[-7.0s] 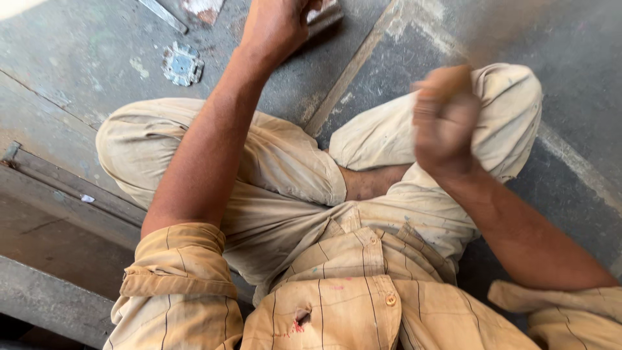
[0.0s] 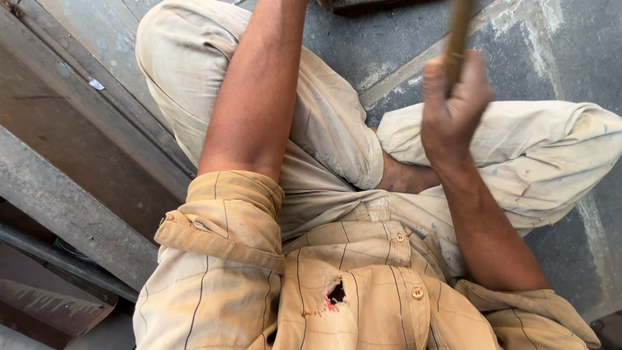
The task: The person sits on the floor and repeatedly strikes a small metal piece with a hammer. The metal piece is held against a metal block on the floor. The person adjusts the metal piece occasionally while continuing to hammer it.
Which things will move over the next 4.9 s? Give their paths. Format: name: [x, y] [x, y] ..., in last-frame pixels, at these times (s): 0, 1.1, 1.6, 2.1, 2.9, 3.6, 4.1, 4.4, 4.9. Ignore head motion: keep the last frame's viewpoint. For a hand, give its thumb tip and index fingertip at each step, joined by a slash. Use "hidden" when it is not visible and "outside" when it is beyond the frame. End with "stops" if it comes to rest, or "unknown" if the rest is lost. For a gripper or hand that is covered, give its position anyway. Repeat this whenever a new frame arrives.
wooden-handled ball-peen hammer: [459, 34] [397, 21] [426, 18] [399, 13] [429, 22] [460, 30] outside outside outside
right hand: [430, 67]/[431, 76] [398, 61]/[408, 73] [408, 58]/[415, 66] [397, 69]/[414, 75] [407, 45]/[422, 46] [438, 24]/[431, 68] [429, 40]/[440, 58] [454, 35]/[465, 45] [435, 38]/[443, 41]

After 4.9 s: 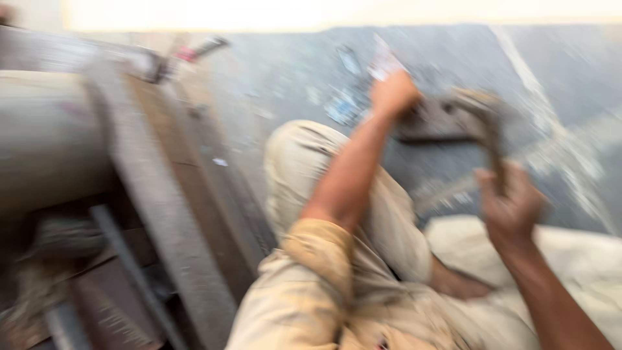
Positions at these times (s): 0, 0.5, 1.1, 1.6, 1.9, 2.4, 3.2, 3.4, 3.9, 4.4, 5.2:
wooden-handled ball-peen hammer: [491, 144] [514, 135] [499, 154] [461, 149] [456, 146] [473, 141] [447, 210] stops
small narrow metal strip: [420, 111] [418, 108] [421, 115] [421, 111] [421, 110] [421, 106] [489, 144] [503, 134] [507, 129] [485, 121] [487, 122]
thin steel punch: [356, 129] [356, 129] hidden hidden hidden hidden hidden [487, 82] [503, 48] [539, 46] [540, 59]
left hand: [415, 92]/[405, 86] [413, 87]/[405, 83] [416, 99]/[410, 94] [417, 98]/[412, 93] [413, 97]/[407, 93] [416, 91]/[407, 83] [494, 132]/[486, 127] [496, 98]/[503, 93] [478, 76]/[481, 77] [508, 84]/[512, 82] [505, 96]/[509, 96]
right hand: [484, 178]/[493, 182] [487, 168]/[500, 177] [478, 177]/[489, 183] [465, 179]/[479, 188] [464, 182]/[480, 191] [467, 170]/[480, 180] [480, 153]/[481, 146] [490, 145]/[489, 144] [506, 128]/[516, 121] [498, 125]/[501, 126] [499, 124]/[502, 125]

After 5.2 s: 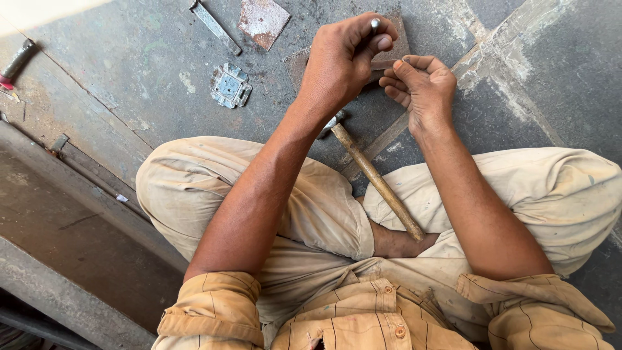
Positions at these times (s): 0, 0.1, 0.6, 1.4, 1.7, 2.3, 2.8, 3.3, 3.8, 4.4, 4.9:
wooden-handled ball-peen hammer: [373, 176] [373, 176] [370, 169] [469, 127] outside [467, 72] [434, 29] [445, 43] [447, 52] [445, 54] [504, 111]
small narrow metal strip: [383, 66] [384, 66] [385, 73] [385, 73] [385, 73] [385, 73] [384, 69] [382, 70] [384, 70] [384, 69] [384, 86]
thin steel punch: [373, 27] [378, 31] [376, 48] [381, 55] [382, 53] [374, 56] [365, 25] [357, 37] [362, 34] [367, 40] [382, 61]
left hand: [386, 38]/[390, 37] [384, 42]/[390, 40] [373, 64]/[386, 56] [384, 68]/[383, 66] [384, 66]/[379, 65] [378, 69]/[380, 70] [372, 38]/[373, 42] [360, 6]/[364, 15] [378, 36]/[379, 40] [379, 47]/[379, 48] [383, 71]/[379, 67]
right hand: [398, 62]/[404, 60] [400, 63]/[408, 60] [372, 185]/[379, 183] [464, 201]/[480, 177] [606, 328]/[612, 267] [424, 126]/[442, 125] [399, 75]/[416, 70] [404, 70]/[419, 69] [406, 71]/[421, 73] [406, 70]/[421, 72] [479, 166]/[479, 170]

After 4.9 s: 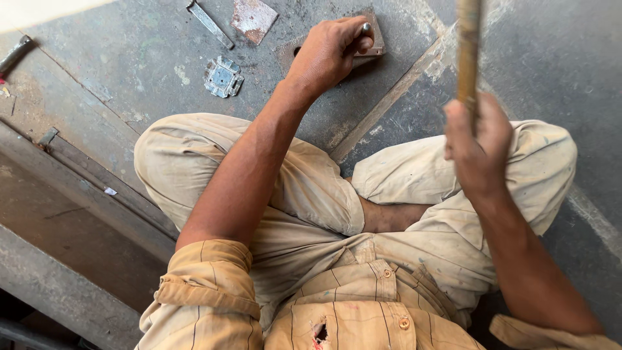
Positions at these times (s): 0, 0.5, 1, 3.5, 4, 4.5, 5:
wooden-handled ball-peen hammer: [467, 53] [519, 58] [482, 62] [371, 87] [395, 90] [403, 70] [403, 70]
small narrow metal strip: [365, 54] [365, 54] [365, 54] [327, 64] [345, 65] [368, 66] [348, 60]
thin steel punch: [364, 30] [366, 30] [363, 31] hidden [266, 63] [345, 57] [341, 47]
left hand: [366, 40]/[362, 36] [365, 39]/[361, 37] [364, 40]/[360, 40] [303, 18]/[309, 28] [315, 57]/[324, 47] [358, 72]/[357, 72] [330, 38]/[329, 46]
right hand: [452, 104]/[453, 111] [506, 128]/[496, 129] [475, 136]/[474, 141] [373, 127]/[379, 143] [396, 118]/[387, 131] [358, 85]/[359, 77] [345, 74]/[343, 79]

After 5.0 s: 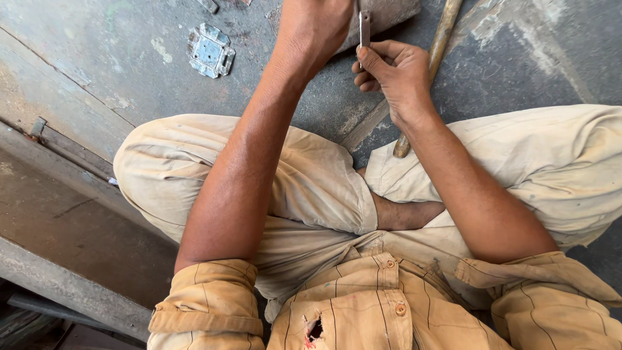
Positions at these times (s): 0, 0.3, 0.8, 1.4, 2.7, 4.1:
wooden-handled ball-peen hammer: [440, 44] [440, 44] [440, 44] [490, 80] [457, 113] [420, 105]
small narrow metal strip: [364, 34] [365, 36] [361, 62] [364, 55] [364, 55] [331, 37]
thin steel punch: [357, 6] [361, 4] [369, 0] outside [377, 3] outside
left hand: outside/[341, 3] outside/[361, 18] [389, 10]/[397, 12] [387, 8]/[388, 20] [385, 11]/[379, 22] outside
right hand: [360, 50]/[358, 53] [359, 49]/[359, 53] [370, 55]/[379, 53] [465, 110]/[463, 111] [461, 154]/[478, 155] [419, 148]/[435, 146]

